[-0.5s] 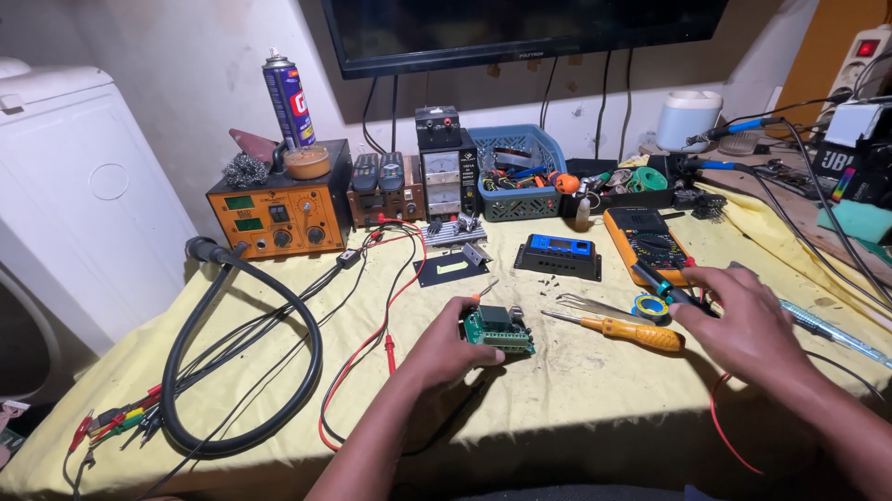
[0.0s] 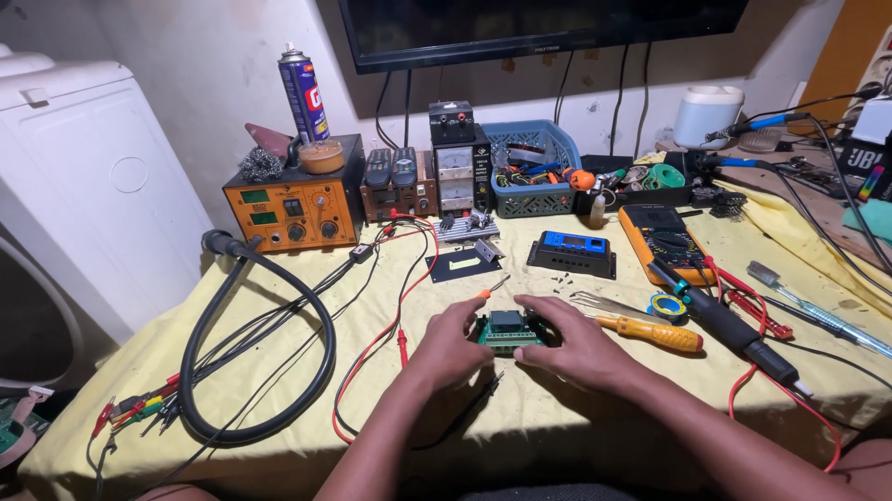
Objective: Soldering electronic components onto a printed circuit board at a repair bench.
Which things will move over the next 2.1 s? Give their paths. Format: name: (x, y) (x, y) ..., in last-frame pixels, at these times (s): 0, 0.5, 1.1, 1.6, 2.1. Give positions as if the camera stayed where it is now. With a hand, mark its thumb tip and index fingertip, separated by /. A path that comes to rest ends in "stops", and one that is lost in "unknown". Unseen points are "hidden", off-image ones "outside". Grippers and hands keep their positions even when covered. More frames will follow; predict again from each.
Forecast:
green circuit board: (507, 331) (513, 325) (512, 319) (513, 320) (520, 314)
small orange screwdriver: (485, 294) (483, 297) (516, 246) (511, 255) (511, 255)
black multimeter probe: (481, 398) (481, 398) (481, 398) (481, 398) (468, 344)
left hand: (485, 357)/(481, 300) (454, 309)/(456, 309) (503, 257)/(501, 259) (474, 347)/(468, 355) (469, 347)/(462, 356)
right hand: (519, 357)/(519, 297) (528, 345)/(530, 293) (522, 340)/(523, 291) (518, 336)/(524, 293) (529, 317)/(525, 300)

